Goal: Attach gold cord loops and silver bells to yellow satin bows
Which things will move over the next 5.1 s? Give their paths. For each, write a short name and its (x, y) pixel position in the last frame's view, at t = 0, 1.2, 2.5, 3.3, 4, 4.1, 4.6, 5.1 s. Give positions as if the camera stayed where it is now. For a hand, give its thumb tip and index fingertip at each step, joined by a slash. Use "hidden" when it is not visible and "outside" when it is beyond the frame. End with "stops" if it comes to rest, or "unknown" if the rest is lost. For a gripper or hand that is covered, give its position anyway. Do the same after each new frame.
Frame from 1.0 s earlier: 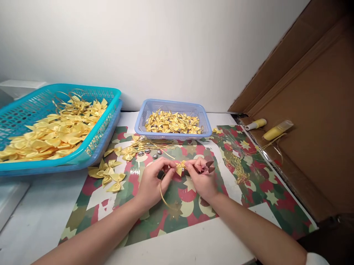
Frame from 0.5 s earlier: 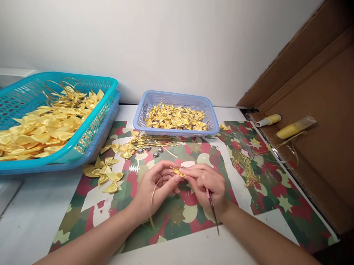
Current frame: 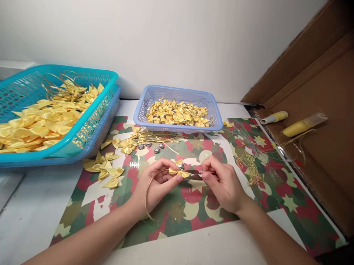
yellow satin bow: (179, 172) (176, 173) (186, 174) (187, 178) (178, 170) stops
pink thread snips: (198, 174) (192, 176) (204, 168) (202, 169) (195, 180) (195, 179) (195, 181) (200, 165)
gold cord loop: (147, 196) (151, 199) (160, 201) (167, 200) (161, 197) stops
small silver bell: (181, 166) (180, 168) (191, 171) (188, 173) (182, 169) (181, 168) (181, 170) (183, 168)
left hand: (183, 177)/(176, 174) (179, 177)/(179, 173) (181, 176)/(180, 170) (185, 179)/(183, 177) (182, 176)/(178, 172) stops
right hand: (204, 171)/(208, 178) (193, 173)/(203, 184) (189, 174)/(191, 174) (187, 175)/(189, 176) (193, 180)/(210, 192) (193, 180)/(207, 193) (192, 180)/(204, 193) (191, 173)/(205, 179)

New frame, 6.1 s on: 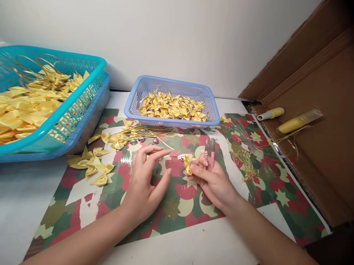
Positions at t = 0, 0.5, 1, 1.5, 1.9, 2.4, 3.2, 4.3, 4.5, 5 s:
yellow satin bow: (188, 164) (176, 174) (178, 174) (179, 173) (179, 173) (182, 171) (182, 170) (184, 179) stops
pink thread snips: (210, 153) (210, 166) (207, 208) (204, 201) (202, 189) (218, 169) (216, 190) (220, 166) (218, 163) (212, 158)
left hand: (167, 166)/(171, 154) (172, 173)/(175, 174) (178, 178)/(176, 174) (181, 180)/(178, 177) (181, 178)/(179, 175) (177, 171)/(177, 171) (176, 171)/(174, 167) (175, 179)/(178, 179) stops
right hand: (190, 165)/(205, 168) (182, 177)/(204, 182) (187, 178)/(199, 197) (188, 177)/(198, 195) (192, 176)/(197, 188) (194, 167)/(212, 175) (196, 172)/(208, 189) (188, 171)/(211, 179) (187, 170)/(207, 175) (189, 167)/(203, 171)

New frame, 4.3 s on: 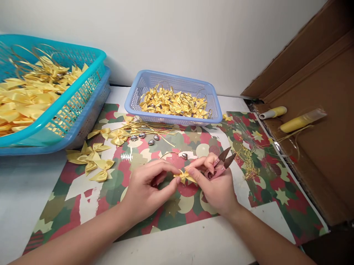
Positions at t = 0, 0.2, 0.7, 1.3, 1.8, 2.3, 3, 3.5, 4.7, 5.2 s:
yellow satin bow: (185, 177) (185, 175) (186, 175) (187, 174) (186, 172) (184, 173) (186, 170) (182, 170) (179, 172) (178, 169)
pink thread snips: (222, 163) (220, 160) (214, 156) (220, 155) (222, 159) (219, 164) (222, 161) (232, 173) (215, 160) (214, 163)
left hand: (177, 176)/(180, 176) (177, 176)/(179, 176) (178, 176)/(179, 177) (175, 172)/(178, 178) (172, 170)/(174, 172) (175, 172)/(179, 177) (174, 169)/(175, 175) (170, 166)/(170, 161) (180, 177)/(180, 171) (179, 176)/(181, 157)
right hand: (190, 169)/(213, 177) (189, 167)/(209, 173) (190, 164)/(205, 169) (191, 161)/(208, 169) (192, 162)/(210, 171) (190, 168)/(207, 177) (193, 164)/(210, 173) (193, 169)/(215, 180) (184, 174)/(206, 176) (185, 176)/(208, 178)

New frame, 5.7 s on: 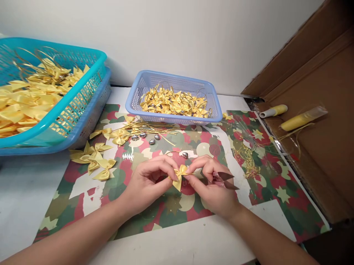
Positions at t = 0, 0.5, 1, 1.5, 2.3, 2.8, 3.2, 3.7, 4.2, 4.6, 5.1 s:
yellow satin bow: (180, 175) (182, 176) (183, 176) (175, 158) (163, 141) stops
pink thread snips: (224, 180) (207, 210) (204, 205) (230, 171) (195, 165) (196, 166) (197, 165) (194, 179) (196, 176) (213, 162) (194, 178)
left hand: (176, 175)/(177, 184) (176, 178)/(180, 183) (175, 177)/(180, 185) (168, 165)/(170, 165) (167, 159)/(166, 162) (173, 164)/(174, 169) (175, 166)/(179, 166) (174, 170)/(177, 177) (174, 172)/(174, 182) (172, 168)/(170, 181) (174, 173)/(179, 178)
right hand: (190, 174)/(213, 186) (195, 177)/(202, 197) (196, 176)/(201, 195) (204, 161)/(217, 173) (185, 168)/(183, 159) (185, 167)/(184, 171) (184, 164)/(184, 171) (189, 174)/(182, 172) (186, 175)/(184, 178) (195, 165)/(196, 167) (188, 174)/(183, 175)

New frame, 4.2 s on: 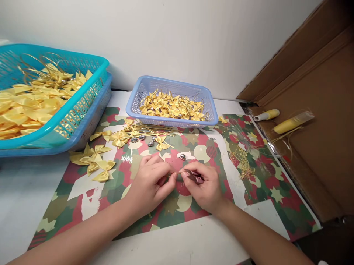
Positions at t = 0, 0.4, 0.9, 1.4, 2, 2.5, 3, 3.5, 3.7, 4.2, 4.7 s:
pink thread snips: (193, 177) (209, 163) (191, 179) (188, 175) (215, 159) (190, 174) (189, 175) (253, 140) (221, 141) (178, 169) (178, 168)
gold cord loop: (173, 175) (170, 172) (175, 173) (174, 174) (169, 170) (170, 172) (168, 174) (168, 168) (165, 165) stops
left hand: (172, 173)/(172, 183) (171, 169)/(168, 182) (172, 174)/(177, 179) (172, 173)/(177, 178) (174, 169)/(176, 174) (173, 172)/(177, 177) (174, 171)/(177, 177) (171, 166)/(169, 178) (169, 162)/(166, 174) (170, 162)/(171, 173) (172, 164)/(171, 175)
right hand: (184, 176)/(182, 179) (192, 166)/(193, 168) (185, 175)/(181, 176) (183, 175)/(182, 177) (194, 161)/(200, 161) (184, 174)/(184, 178) (181, 175)/(179, 169) (229, 135)/(237, 136) (223, 144)/(211, 150) (180, 170)/(185, 188) (180, 169)/(187, 187)

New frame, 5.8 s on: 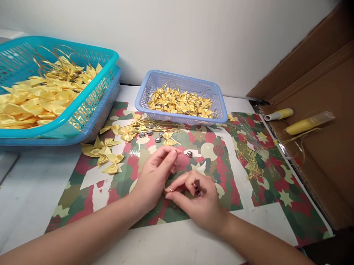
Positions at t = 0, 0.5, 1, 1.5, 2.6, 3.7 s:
pink thread snips: (198, 188) (222, 159) (193, 165) (192, 167) (211, 148) (209, 146)
gold cord loop: (166, 188) (189, 170) (181, 161) (184, 166) hidden hidden
left hand: (175, 150)/(177, 156) (192, 174)/(187, 186) (180, 163)/(179, 177) (184, 167)/(180, 184) (175, 162)/(193, 166) (185, 183)/(192, 181)
right hand: (169, 194)/(194, 197) (190, 166)/(210, 173) (197, 162)/(194, 184) (194, 164)/(195, 185) (208, 148)/(208, 143) (204, 160)/(202, 165)

